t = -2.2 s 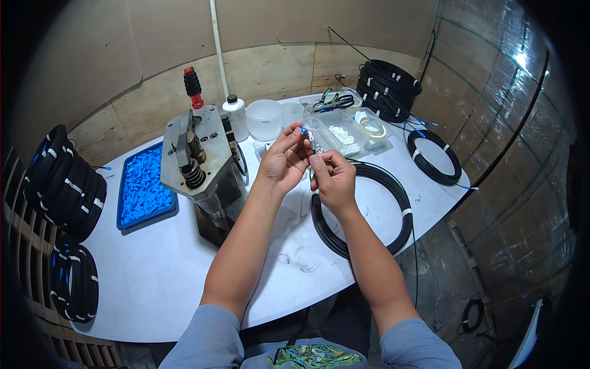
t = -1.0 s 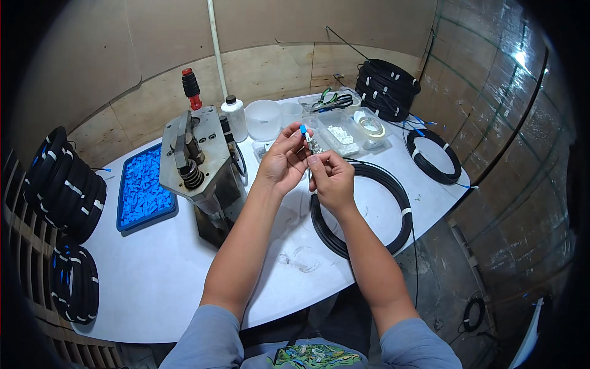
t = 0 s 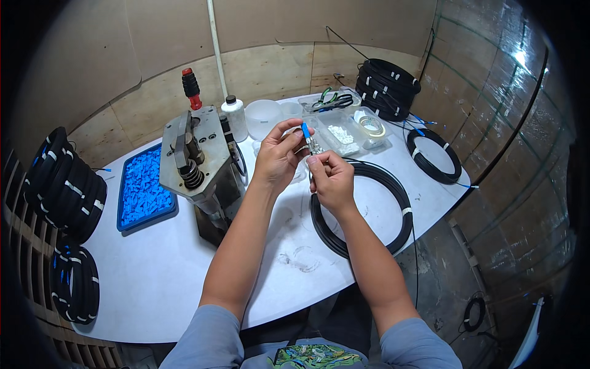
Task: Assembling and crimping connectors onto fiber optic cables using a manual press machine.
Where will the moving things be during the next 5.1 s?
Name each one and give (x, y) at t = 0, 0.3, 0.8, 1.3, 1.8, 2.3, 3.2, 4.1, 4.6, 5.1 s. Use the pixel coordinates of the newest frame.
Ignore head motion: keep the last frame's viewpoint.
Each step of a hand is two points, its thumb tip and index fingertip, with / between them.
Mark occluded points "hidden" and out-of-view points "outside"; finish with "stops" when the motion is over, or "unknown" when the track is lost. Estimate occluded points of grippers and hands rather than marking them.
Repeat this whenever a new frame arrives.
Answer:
blue fiber connector: (305, 131) (312, 137) (309, 131) (291, 118) (304, 130) (311, 142) (307, 141) (315, 146) (310, 145) (301, 138)
left hand: (296, 132)/(299, 121) (304, 138)/(306, 127) (312, 142)/(308, 123) (296, 130)/(288, 109) (304, 137)/(302, 120) (307, 139)/(310, 133) (300, 138)/(310, 136) (309, 144)/(320, 148) (304, 143)/(316, 147) (295, 133)/(306, 137)
right hand: (310, 159)/(310, 167) (313, 156)/(312, 164) (314, 156)/(308, 159) (296, 172)/(294, 165) (305, 163)/(311, 150) (311, 157)/(323, 143) (309, 158)/(303, 161) (313, 157)/(309, 164) (311, 157)/(306, 160) (300, 167)/(298, 171)

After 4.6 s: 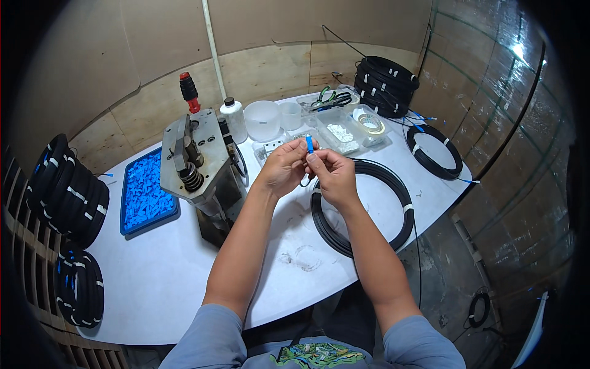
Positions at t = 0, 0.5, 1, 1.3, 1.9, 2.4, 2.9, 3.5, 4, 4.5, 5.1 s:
blue fiber connector: (310, 144) (301, 137) (301, 136) (302, 137) (301, 136) (301, 136) (302, 136) (303, 135) (300, 131) (301, 131) (307, 133)
left hand: (304, 142)/(316, 146) (294, 133)/(306, 136) (294, 132)/(305, 133) (294, 134)/(306, 136) (294, 132)/(305, 133) (295, 133)/(305, 134) (294, 133)/(305, 133) (296, 133)/(307, 134) (292, 130)/(304, 131) (293, 129)/(304, 129) (298, 131)/(309, 132)
right hand: (311, 156)/(306, 160) (300, 167)/(299, 170) (301, 167)/(299, 171) (301, 167)/(299, 171) (301, 166)/(299, 165) (302, 164)/(299, 166) (302, 164)/(300, 166) (303, 163)/(300, 164) (300, 159)/(298, 164) (304, 159)/(302, 162) (308, 160)/(307, 162)

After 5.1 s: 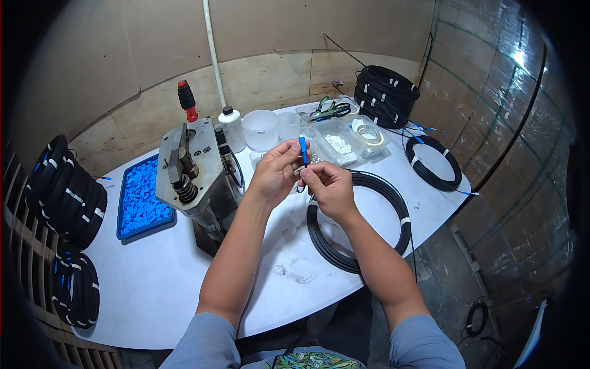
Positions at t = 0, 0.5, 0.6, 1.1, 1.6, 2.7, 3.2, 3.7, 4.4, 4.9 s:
left hand: (294, 143)/(305, 144) (298, 145)/(304, 142) (300, 147)/(306, 145) (301, 147)/(307, 145) (302, 150)/(308, 146) (302, 148)/(308, 145) (306, 151)/(311, 145) (298, 147)/(309, 143) stops

